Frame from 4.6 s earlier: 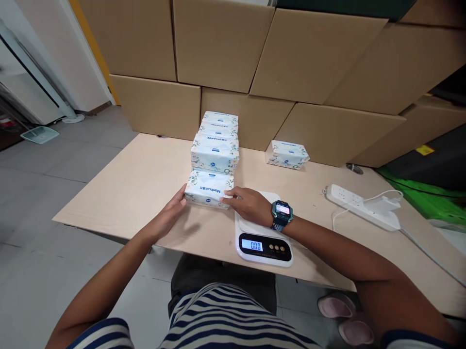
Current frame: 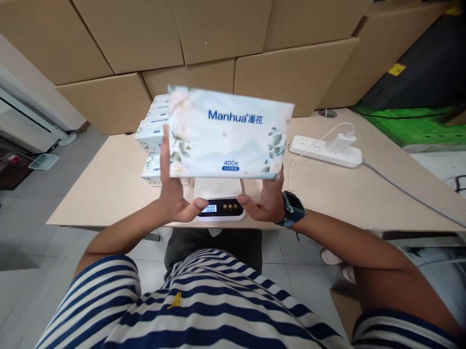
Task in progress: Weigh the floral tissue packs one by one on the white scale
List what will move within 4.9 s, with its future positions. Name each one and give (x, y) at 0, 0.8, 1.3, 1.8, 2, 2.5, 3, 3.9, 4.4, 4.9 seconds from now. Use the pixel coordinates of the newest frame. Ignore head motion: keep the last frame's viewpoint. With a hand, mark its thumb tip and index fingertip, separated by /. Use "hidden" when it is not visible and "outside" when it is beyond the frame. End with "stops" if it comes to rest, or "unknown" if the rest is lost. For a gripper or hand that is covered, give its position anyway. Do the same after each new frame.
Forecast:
floral tissue pack: (229, 134) (211, 168) (215, 167) (219, 169) (220, 169) (222, 169) (216, 166) (221, 165) stops
right hand: (237, 204)/(276, 159) (243, 179)/(236, 162) (245, 165)/(243, 143) (254, 190)/(252, 145) (254, 190)/(252, 146) (254, 188)/(250, 152) unknown

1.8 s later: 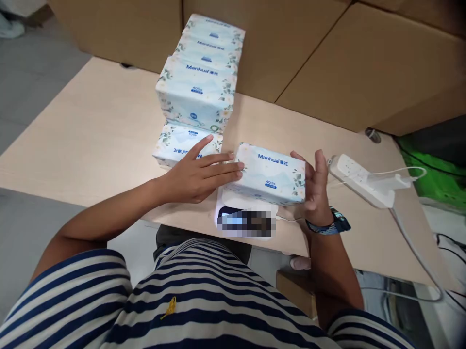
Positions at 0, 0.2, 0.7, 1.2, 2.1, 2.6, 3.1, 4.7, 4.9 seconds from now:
left hand: (219, 182)/(246, 180) (216, 178)/(246, 183) (217, 180)/(245, 182) (217, 175)/(240, 174) (217, 177)/(236, 155) (218, 182)/(235, 148) (226, 195)/(237, 164) (241, 200)/(242, 148) (232, 191)/(244, 149)
right hand: (305, 215)/(317, 154) (304, 214)/(318, 156) (300, 209)/(308, 162) unknown

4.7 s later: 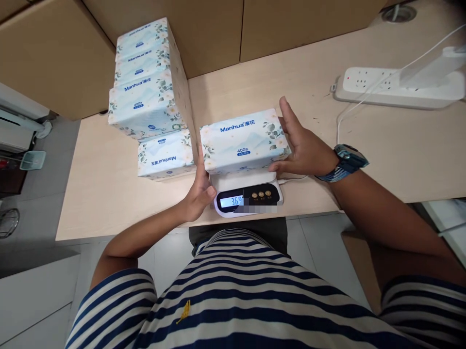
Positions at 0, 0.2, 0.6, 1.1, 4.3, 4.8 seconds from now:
left hand: (209, 188)/(202, 137) (197, 185)/(204, 137) (194, 184)/(204, 139) (197, 183)/(214, 140) unknown
right hand: (266, 178)/(275, 93) (267, 177)/(273, 94) (275, 178)/(276, 92) (312, 143)/(285, 110) (301, 134)/(258, 104) (305, 129)/(270, 105)

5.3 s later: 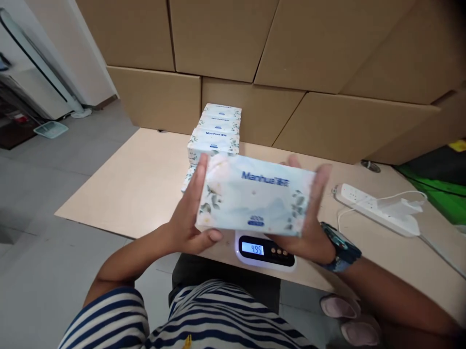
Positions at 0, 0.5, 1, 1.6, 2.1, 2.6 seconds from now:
floral tissue pack: (255, 197) (209, 173) (208, 170) (209, 166) stops
left hand: (223, 237)/(200, 172) (195, 188)/(188, 165) (195, 187)/(185, 165) (253, 247)/(271, 221) (259, 240)/(273, 203) (200, 211)/(179, 177)
right hand: (250, 239)/(317, 168) (215, 191)/(236, 151) (218, 187)/(233, 157) (309, 186)/(292, 179) (309, 189)/(282, 184) (299, 194)/(298, 177)

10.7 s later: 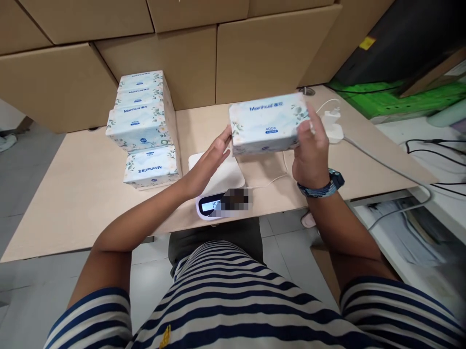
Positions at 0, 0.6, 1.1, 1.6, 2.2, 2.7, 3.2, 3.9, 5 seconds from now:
floral tissue pack: (268, 124) (255, 148) (262, 150) (259, 147) (237, 112) (232, 105) stops
left hand: (226, 138)/(238, 124) (233, 173)/(232, 161) (217, 201)/(220, 170) (217, 200)/(221, 179) (214, 199)/(220, 181) stops
right hand: (292, 132)/(296, 105) (247, 163)/(244, 142) (252, 166)/(245, 153) (248, 162)/(241, 150) (227, 121)/(223, 109) (222, 115)/(218, 103) stops

